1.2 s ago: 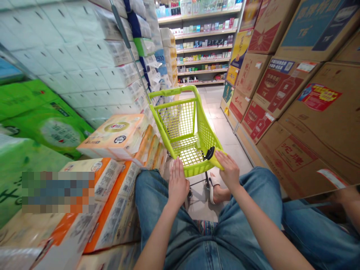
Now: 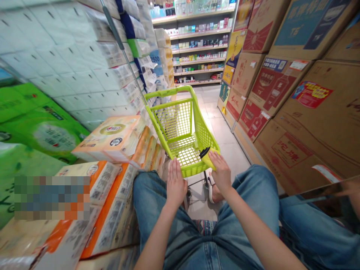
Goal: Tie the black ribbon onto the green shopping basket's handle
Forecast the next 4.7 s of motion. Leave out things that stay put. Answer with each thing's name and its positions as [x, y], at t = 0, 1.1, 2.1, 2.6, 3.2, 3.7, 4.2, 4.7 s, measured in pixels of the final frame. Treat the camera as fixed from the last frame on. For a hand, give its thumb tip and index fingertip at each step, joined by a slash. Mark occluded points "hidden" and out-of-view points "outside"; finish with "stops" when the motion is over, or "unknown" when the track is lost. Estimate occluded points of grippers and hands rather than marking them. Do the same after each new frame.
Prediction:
yellow cloth with black edge: [208, 157] [183, 166] [183, 168] [207, 157] [213, 154] [182, 166] [212, 153] [185, 167]
right hand: [216, 169]/[206, 153] [196, 177]/[185, 161] [196, 178]/[183, 164] [215, 167]/[205, 153] [222, 164]/[210, 151] [192, 177]/[180, 163] [222, 163]/[212, 150] [199, 176]/[186, 162]

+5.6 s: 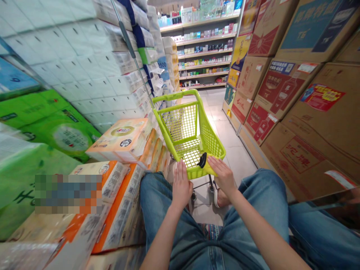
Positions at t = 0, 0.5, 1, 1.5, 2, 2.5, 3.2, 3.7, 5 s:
yellow cloth with black edge: [206, 163] [185, 169] [218, 156] [194, 167] [191, 166] [212, 158] [204, 164] [190, 169] [219, 156]
right hand: [218, 173]/[206, 159] [197, 180]/[187, 165] [226, 167]/[217, 153] [209, 176]/[196, 163] [203, 175]/[194, 161] [224, 170]/[212, 156] [217, 173]/[204, 160] [202, 179]/[192, 164] [228, 167]/[219, 152]

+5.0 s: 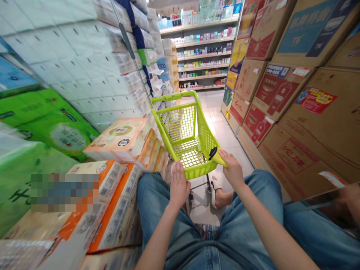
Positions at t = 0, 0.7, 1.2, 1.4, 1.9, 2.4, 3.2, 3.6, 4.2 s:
lime green shopping cart: [185, 135] [186, 135] [186, 135] [185, 135] [186, 134] [185, 135] [186, 135] [187, 133] [194, 125]
yellow cloth with black edge: [217, 156] [214, 157] [183, 169] [203, 164] [181, 169] [216, 157] [215, 158] [214, 157] [188, 146]
left hand: [185, 181]/[182, 162] [185, 181]/[182, 162] [186, 180]/[184, 164] [185, 181]/[182, 162] [186, 179]/[184, 163] [185, 181]/[181, 163] [185, 181]/[181, 163] [190, 173]/[182, 159] [168, 142]/[165, 135]
right hand: [225, 167]/[216, 153] [224, 168]/[213, 154] [195, 180]/[184, 166] [216, 173]/[203, 159] [194, 180]/[185, 165] [225, 167]/[215, 153] [226, 164]/[214, 155] [224, 162]/[214, 154] [194, 154]/[189, 147]

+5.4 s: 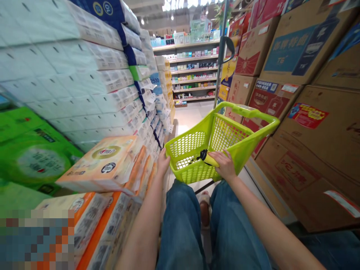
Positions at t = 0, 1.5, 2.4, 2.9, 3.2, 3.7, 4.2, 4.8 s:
lime green shopping cart: [213, 147] [194, 154] [198, 150] [202, 148] [201, 150] stops
yellow cloth with black edge: [208, 157] [190, 169] [193, 164] [195, 163] [204, 157] [167, 178] [198, 163] [202, 162]
left hand: [169, 156]/[169, 145] [150, 174]/[144, 162] [173, 191]/[161, 177] [173, 187]/[164, 172] [172, 190]/[164, 175] [171, 194]/[163, 178] stops
right hand: [216, 163]/[208, 154] [198, 172]/[190, 166] [200, 169]/[192, 163] [204, 170]/[194, 160] [211, 162]/[204, 153] [174, 182]/[167, 173] [205, 168]/[196, 159] [209, 168]/[199, 158]

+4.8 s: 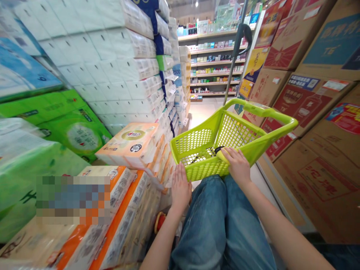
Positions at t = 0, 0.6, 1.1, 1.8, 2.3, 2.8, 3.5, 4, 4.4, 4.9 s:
yellow cloth with black edge: [222, 154] [208, 158] [186, 166] [188, 166] [222, 153] [197, 163] [192, 164] [193, 163] [218, 155] [184, 167]
right hand: [228, 160]/[219, 150] [217, 164]/[208, 154] [192, 171]/[185, 162] [196, 170]/[188, 161] [231, 161]/[221, 150] [207, 168]/[196, 160] [201, 169]/[191, 162] [201, 170]/[192, 160] [227, 165]/[215, 153] [191, 173]/[183, 164]

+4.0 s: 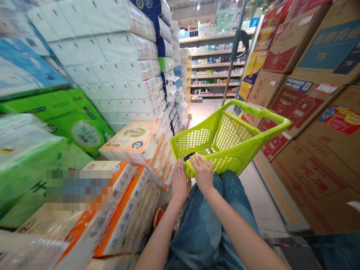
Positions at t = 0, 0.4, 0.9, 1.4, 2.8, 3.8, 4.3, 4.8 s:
yellow cloth with black edge: [191, 160] [215, 153] [183, 163] [212, 153] [211, 155] [209, 154] [209, 155] [185, 163]
right hand: [199, 166]/[190, 157] [223, 162]/[213, 151] [190, 169]/[182, 160] [220, 164]/[211, 151] [220, 162]/[209, 152] [217, 162]/[208, 151] [218, 162]/[208, 152] [190, 169]/[182, 160]

